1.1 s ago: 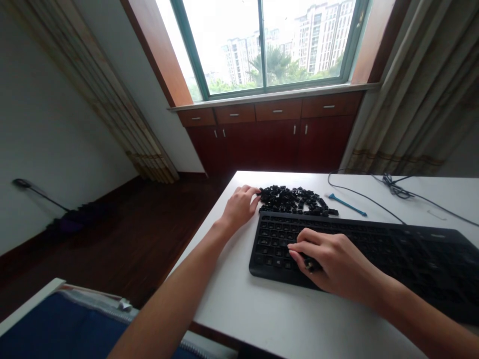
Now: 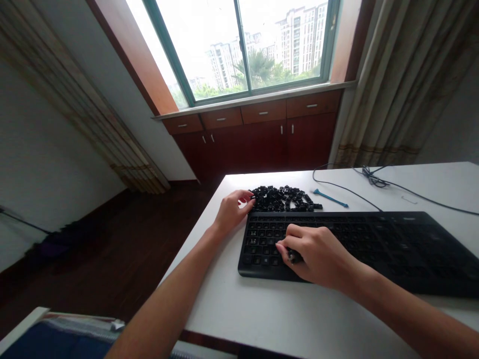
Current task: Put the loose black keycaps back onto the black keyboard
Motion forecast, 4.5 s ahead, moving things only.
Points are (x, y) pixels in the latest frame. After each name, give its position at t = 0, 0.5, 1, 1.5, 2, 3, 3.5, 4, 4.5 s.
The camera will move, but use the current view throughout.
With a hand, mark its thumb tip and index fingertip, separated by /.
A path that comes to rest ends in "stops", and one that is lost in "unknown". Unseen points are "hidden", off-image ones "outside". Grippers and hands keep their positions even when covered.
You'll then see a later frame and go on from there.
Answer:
black tool with metal tip: (295, 255) (321, 220) (331, 236) (335, 241) (335, 242) (390, 242) (382, 241) (382, 242) (394, 233)
black keycap: (251, 202) (275, 208) (302, 224) (304, 227) (305, 230) (353, 232) (347, 232) (348, 236) (353, 226)
left hand: (254, 200)/(254, 196) (278, 208)/(279, 204) (301, 230)/(306, 220) (303, 236)/(305, 226) (306, 237)/(307, 227) (292, 219)/(292, 214) (291, 221)/(293, 215) stops
right hand: (283, 248)/(285, 254) (307, 216)/(298, 205) (312, 235)/(305, 220) (317, 238)/(306, 225) (319, 240)/(307, 231) (368, 243)/(356, 237) (364, 242)/(345, 230) (364, 243)/(348, 239) (369, 237)/(358, 231)

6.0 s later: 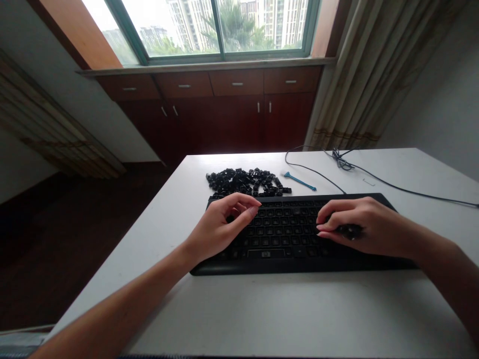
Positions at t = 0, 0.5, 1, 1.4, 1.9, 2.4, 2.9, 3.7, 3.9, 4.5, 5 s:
black tool with metal tip: (350, 231) (393, 182) (400, 178) (383, 194) (348, 203) (337, 193) (262, 178) (262, 176) (263, 175) (264, 176) (282, 178)
black keycap: hidden hidden hidden hidden hidden hidden hidden hidden (251, 182) (235, 180) (240, 196)
left hand: (257, 212)/(260, 206) (257, 211)/(260, 206) (258, 212)/(261, 208) (258, 212)/(260, 207) (237, 191)/(240, 185) (229, 193)/(235, 188) (235, 201)/(240, 197) (235, 201)/(239, 199) (234, 202)/(239, 199) (233, 191)/(243, 178) (240, 202)/(242, 194)
right hand: (328, 238)/(327, 237) (357, 173)/(380, 207) (341, 168)/(363, 211) (337, 181)/(352, 220) (314, 198)/(333, 228) (306, 191)/(306, 195) (253, 184)/(257, 181) (254, 185)/(258, 181) (251, 186)/(255, 182) (236, 181)/(240, 183) (261, 181)/(262, 184)

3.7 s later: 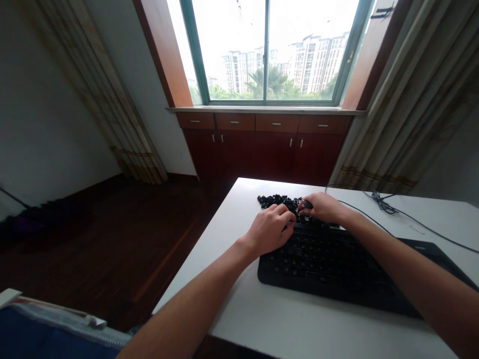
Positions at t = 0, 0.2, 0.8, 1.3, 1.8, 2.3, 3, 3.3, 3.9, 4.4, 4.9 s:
black tool with metal tip: (308, 204) (311, 204) (325, 206) (342, 210) (355, 223) (356, 225) (348, 239) (350, 239) (368, 238) (377, 230) (373, 233)
black keycap: hidden (300, 209) (300, 205) (307, 218) (307, 217) (308, 218) (303, 228) (303, 229) (304, 229) (303, 229) (307, 231)
black keycap: hidden hidden hidden (318, 209) (335, 218) (331, 222) (330, 238) (329, 239) (346, 231) (355, 222) (350, 228)
left hand: (294, 223)/(295, 222) (294, 223)/(295, 221) (304, 214)/(304, 204) (311, 223)/(306, 217) (308, 215)/(309, 216) (306, 216)/(305, 216) (302, 233)/(308, 216) (302, 234)/(308, 218) (305, 233)/(308, 228) (301, 232)/(305, 229) (306, 234)/(306, 230)
right hand: (301, 211)/(302, 208) (300, 212)/(301, 209) (305, 206)/(299, 208) (324, 210)/(321, 212) (341, 216)/(334, 223) (338, 222)/(332, 227) (334, 243)/(328, 238) (334, 243)/(329, 238) (351, 238)/(347, 231) (360, 228)/(356, 221) (354, 232)/(354, 227)

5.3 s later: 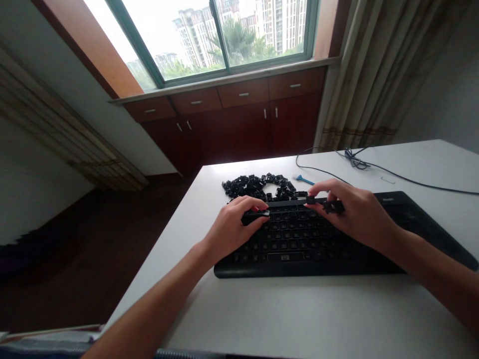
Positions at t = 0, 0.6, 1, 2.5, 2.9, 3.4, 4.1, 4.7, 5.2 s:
black tool with metal tip: (335, 206) (329, 215) (318, 246) (313, 273) (312, 270) (311, 265) stops
black keycap: (266, 212) (270, 213) (284, 229) hidden (276, 232) (279, 233) (279, 234) hidden hidden
black keycap: (310, 200) (301, 211) (289, 228) hidden hidden hidden hidden hidden hidden
left hand: (266, 217)/(266, 209) (271, 219)/(270, 208) (287, 240)/(292, 223) (270, 226)/(280, 218) (277, 237)/(285, 230) (281, 240)/(286, 231) (280, 241)/(284, 230) (266, 225)/(267, 218) (287, 247)/(285, 236)
right hand: (316, 207)/(312, 195) (310, 217)/(305, 210) (302, 240)/(289, 235) (329, 267)/(297, 238) (330, 265)/(300, 244) (328, 261)/(298, 243) (325, 255)/(296, 236) (324, 250)/(290, 233) (325, 252)/(294, 235)

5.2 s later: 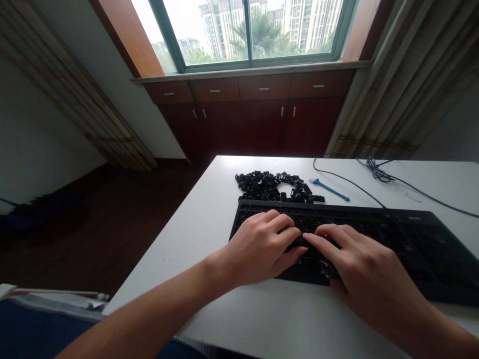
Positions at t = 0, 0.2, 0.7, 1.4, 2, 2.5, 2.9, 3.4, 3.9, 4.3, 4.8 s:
black tool with metal tip: (327, 269) (327, 268) (328, 269) (328, 269) (327, 268) (340, 253) (350, 235) (361, 223) (384, 234) (378, 200) (369, 208)
left hand: (305, 250)/(301, 238) (303, 247)/(301, 234) (309, 268)/(305, 213) (312, 268)/(304, 216) (311, 266)/(304, 222) (299, 245)/(298, 230) (304, 243)/(307, 236) (304, 246)/(310, 241) (308, 246)/(309, 243) stops
right hand: (343, 262)/(309, 239) (343, 261)/(308, 237) (346, 266)/(309, 237) (346, 267)/(310, 239) (346, 266)/(310, 237) (344, 250)/(313, 223) (325, 228)/(327, 230) (348, 252)/(352, 231) (388, 246)/(383, 247) (350, 206)/(351, 206) (338, 210)/(349, 224)

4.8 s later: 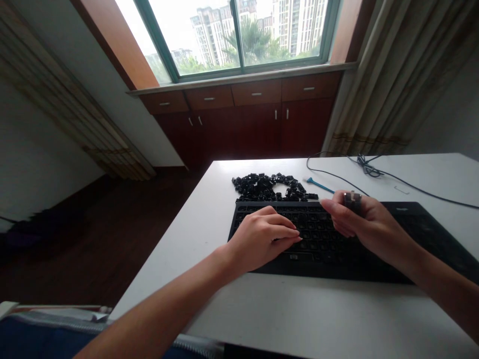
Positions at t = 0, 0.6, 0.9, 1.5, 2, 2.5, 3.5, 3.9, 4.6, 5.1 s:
black tool with metal tip: (353, 202) (358, 195) (364, 202) (309, 195) hidden hidden (326, 223) (322, 222) stops
left hand: (301, 240)/(302, 239) (303, 245)/(303, 230) (288, 222)/(291, 217) (283, 221)/(289, 210) (287, 221)/(286, 215) (282, 212)/(281, 206) (284, 219)/(289, 213) (287, 223)/(286, 215) (286, 224)/(287, 215) (289, 229)/(287, 218)
right hand: (326, 206)/(338, 218) (338, 187)/(353, 211) (340, 194)/(361, 221) (303, 162)/(308, 195) (292, 180)/(320, 212) (290, 187)/(320, 223) (309, 227)/(298, 215) (309, 226)/(305, 216) (311, 222)/(309, 218) (310, 222)/(307, 213)

